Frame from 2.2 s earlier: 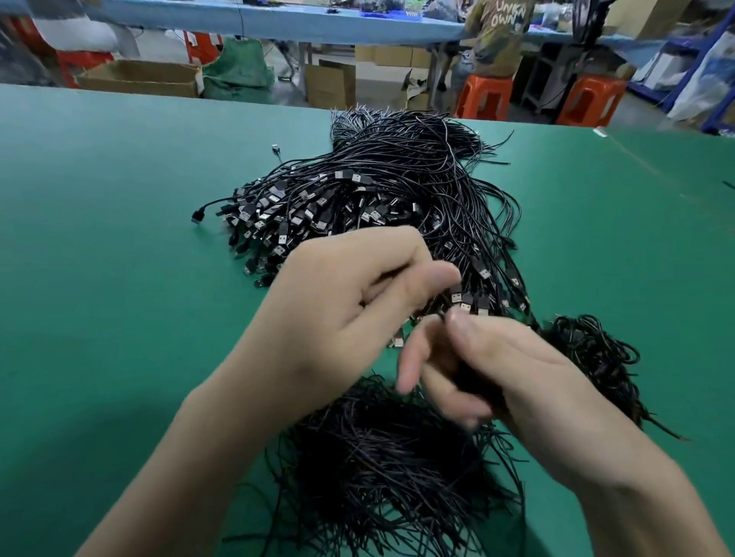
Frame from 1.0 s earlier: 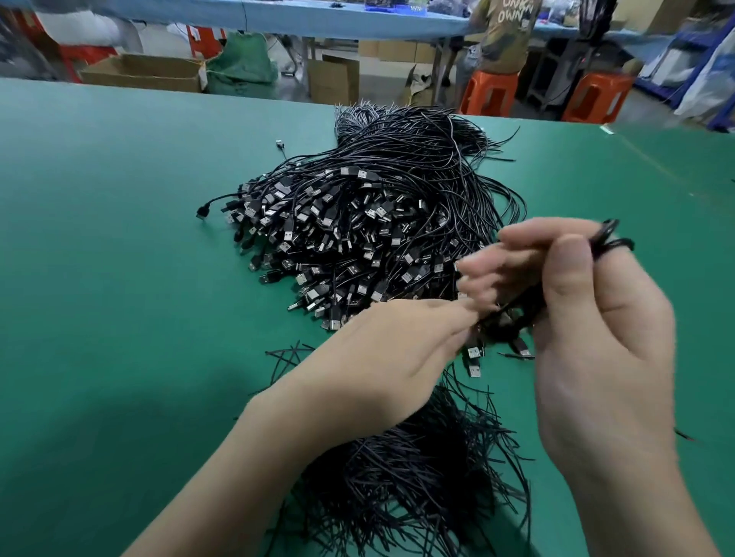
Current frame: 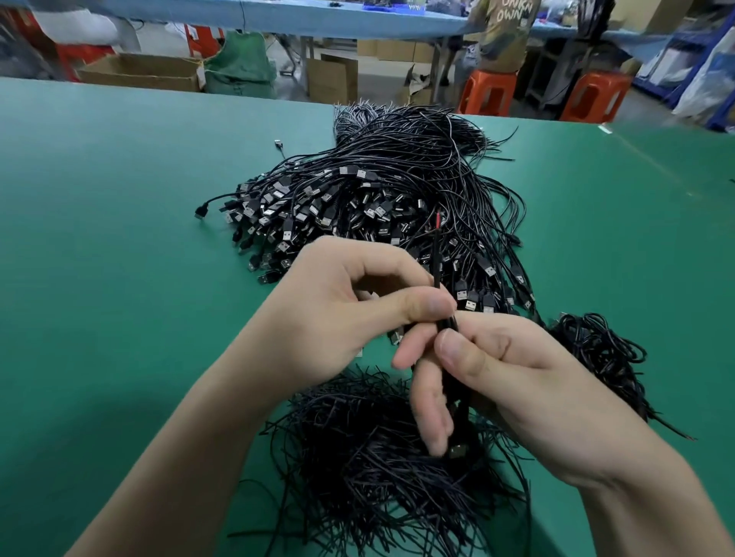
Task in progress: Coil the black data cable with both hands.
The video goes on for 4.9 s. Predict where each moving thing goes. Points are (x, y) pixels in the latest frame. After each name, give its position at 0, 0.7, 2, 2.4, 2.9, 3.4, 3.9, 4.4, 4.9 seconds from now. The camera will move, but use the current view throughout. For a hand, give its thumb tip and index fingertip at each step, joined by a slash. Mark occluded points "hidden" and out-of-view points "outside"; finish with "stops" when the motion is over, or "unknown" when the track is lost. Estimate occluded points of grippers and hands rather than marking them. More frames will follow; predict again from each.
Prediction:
black USB data cable: (452, 362) (431, 321) (445, 324) (433, 303) (418, 325) (446, 339) (449, 291) (452, 296) (443, 336)
left hand: (455, 300)/(443, 312) (424, 257)/(421, 272) (441, 291)/(455, 276) (447, 274)/(452, 262) (442, 303)/(446, 307) (425, 319)/(403, 348) (445, 266)/(460, 327) (439, 286)/(424, 303) (441, 306)/(468, 305)
right hand: (436, 327)/(398, 360) (373, 325)/(394, 320) (414, 330)/(415, 358) (433, 302)/(424, 347) (414, 337)/(433, 352) (423, 341)/(445, 348) (466, 278)/(425, 263) (462, 275)/(434, 275) (444, 310)/(422, 359)

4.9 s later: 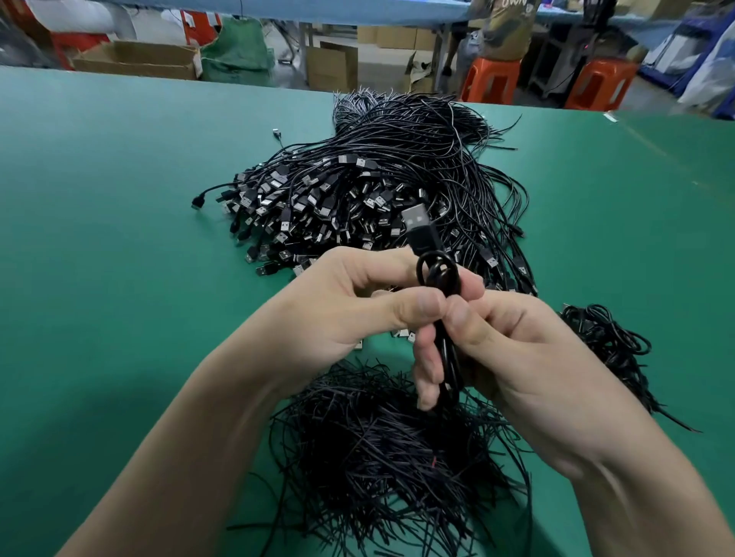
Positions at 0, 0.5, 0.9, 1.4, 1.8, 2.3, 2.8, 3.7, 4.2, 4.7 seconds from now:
black USB data cable: (444, 327) (439, 301) (454, 265) (467, 256) (473, 254) (436, 269) (461, 260) (450, 269) (456, 277) (450, 284)
black twist tie: hidden hidden hidden hidden (351, 347) (420, 289) (450, 275) (445, 278) (464, 278) (460, 277)
left hand: (443, 297)/(471, 295) (428, 254)/(447, 276) (428, 276)/(443, 269) (342, 388)/(337, 386) (355, 347)/(352, 351) (421, 265)/(426, 281) (438, 278)/(452, 270) (435, 280)/(444, 281) (438, 285)/(454, 268) (462, 275)/(469, 285)
right hand: (446, 300)/(423, 351) (444, 273)/(412, 323) (461, 269)/(453, 322) (469, 269)/(456, 315) (476, 265)/(462, 312) (441, 275)/(441, 323) (465, 267)/(464, 316) (457, 271)/(459, 319) (467, 268)/(450, 318) (449, 282)/(462, 359)

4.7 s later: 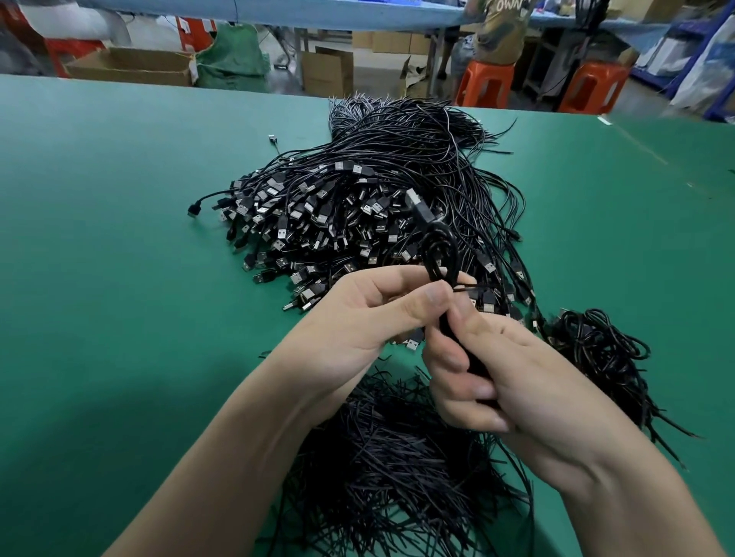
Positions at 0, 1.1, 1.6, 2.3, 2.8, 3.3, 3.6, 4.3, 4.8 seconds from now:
black USB data cable: (448, 294) (468, 287) (466, 290) (483, 306) (463, 310) (464, 297) (460, 315) (462, 301) (481, 309)
black twist tie: (458, 287) (468, 302) (468, 303) (490, 272) (465, 285) (468, 286) stops
left hand: (459, 285)/(467, 295) (453, 302)/(460, 323) (452, 301)/(457, 302) (454, 329)/(487, 275) (462, 286)/(464, 294) (469, 289)/(458, 319) (470, 281)/(462, 303) (466, 295)/(458, 320) (467, 338)/(480, 280)
right hand: (446, 292)/(461, 370) (465, 272)/(470, 347) (472, 278)/(468, 345) (508, 261)/(522, 338) (486, 268)/(498, 337) (483, 273)/(492, 337) (485, 273)/(497, 341) (483, 270)/(505, 339) (495, 269)/(505, 337)

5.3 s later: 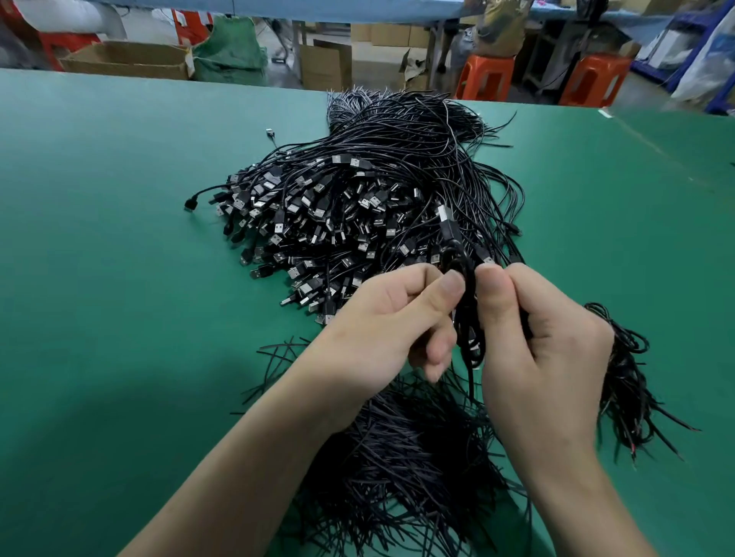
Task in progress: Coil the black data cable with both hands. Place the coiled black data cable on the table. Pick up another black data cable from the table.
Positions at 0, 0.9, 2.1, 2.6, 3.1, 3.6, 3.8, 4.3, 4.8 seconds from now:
black USB data cable: (466, 296) (569, 321) (589, 341) stops
black USB data cable: hidden hidden hidden hidden hidden hidden (347, 212) (476, 309) (426, 318)
left hand: (460, 274)/(452, 319) (358, 303)/(371, 296) (342, 301)/(335, 291) (330, 303)/(342, 297) (333, 296)/(348, 280) (344, 200)/(309, 224) (353, 211)/(333, 241) (465, 434)/(416, 430) (407, 265)/(417, 288)
right hand: (490, 265)/(508, 338) (551, 285)/(577, 312) (451, 322)/(452, 310) (443, 322)/(441, 313) (431, 322)/(428, 314) (432, 317)/(428, 309) (430, 317)/(431, 314) (474, 271)/(432, 279) (411, 296)/(451, 390)

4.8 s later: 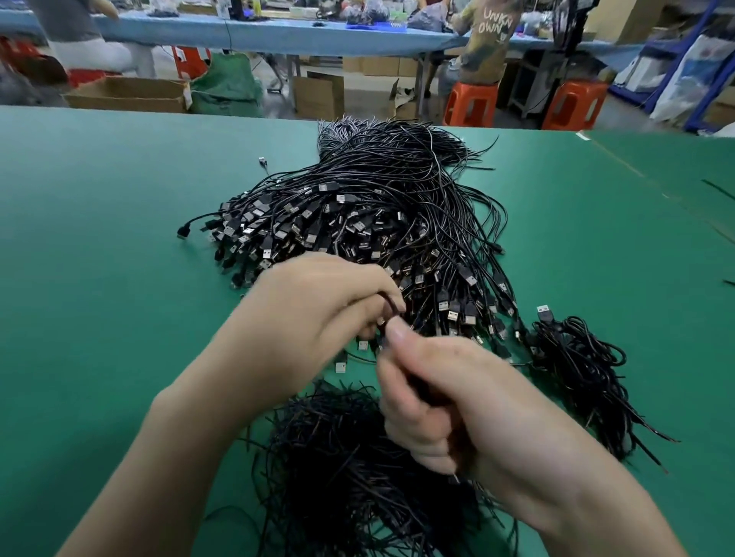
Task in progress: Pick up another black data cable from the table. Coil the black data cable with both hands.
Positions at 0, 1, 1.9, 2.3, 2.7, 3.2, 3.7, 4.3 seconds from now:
black USB data cable: (400, 339) (471, 354) (492, 321) (494, 316) (438, 310) (430, 380) (419, 380) (419, 378)
left hand: (383, 288)/(394, 309) (417, 282)/(428, 319) (437, 346)/(461, 352) (429, 371)/(400, 403) (411, 339)/(386, 358) (414, 312)/(425, 309) (408, 293)/(414, 302) (399, 309)/(392, 322)
right hand: (383, 319)/(421, 407) (451, 287)/(439, 347) (508, 260)/(456, 273) (518, 263)/(461, 258) (412, 314)/(402, 353) (404, 336)/(385, 377) (397, 343)/(371, 372) (393, 325)/(363, 353)

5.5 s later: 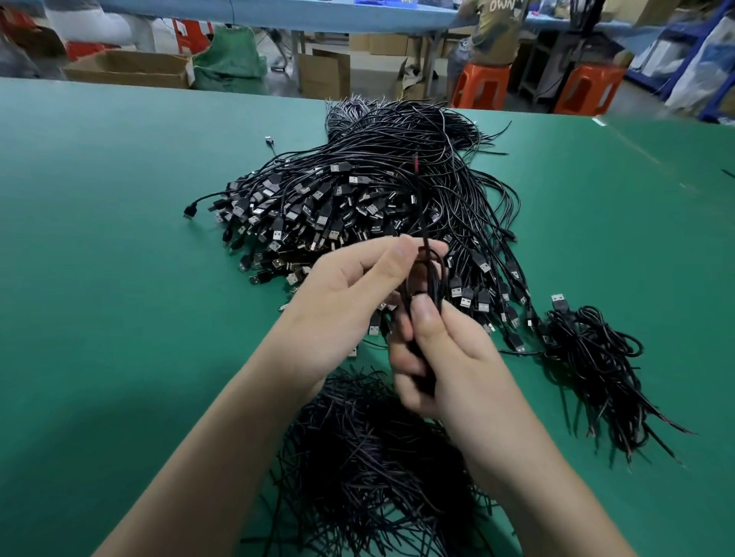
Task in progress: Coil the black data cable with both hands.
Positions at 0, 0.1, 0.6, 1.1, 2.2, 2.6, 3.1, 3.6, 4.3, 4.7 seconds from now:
black USB data cable: (423, 316) (434, 312) (435, 312) (433, 307) (445, 310) (471, 297) (449, 328) (439, 318) (461, 278) (464, 279)
left hand: (409, 241)/(443, 259) (429, 265)/(461, 277) (431, 270)/(453, 273) (421, 302)/(446, 294) (429, 299)/(441, 296) (424, 276)/(443, 262) (432, 306)/(444, 309) (436, 287)/(451, 299) (446, 454)/(447, 445) (447, 426)/(439, 420)
right hand: (414, 296)/(407, 342) (425, 292)/(419, 340) (437, 288)/(406, 326) (435, 303)/(439, 354) (452, 285)/(409, 305) (477, 268)/(433, 299) (448, 288)/(440, 365) (432, 299)/(423, 338) (457, 283)/(457, 332) (458, 283)/(455, 331)

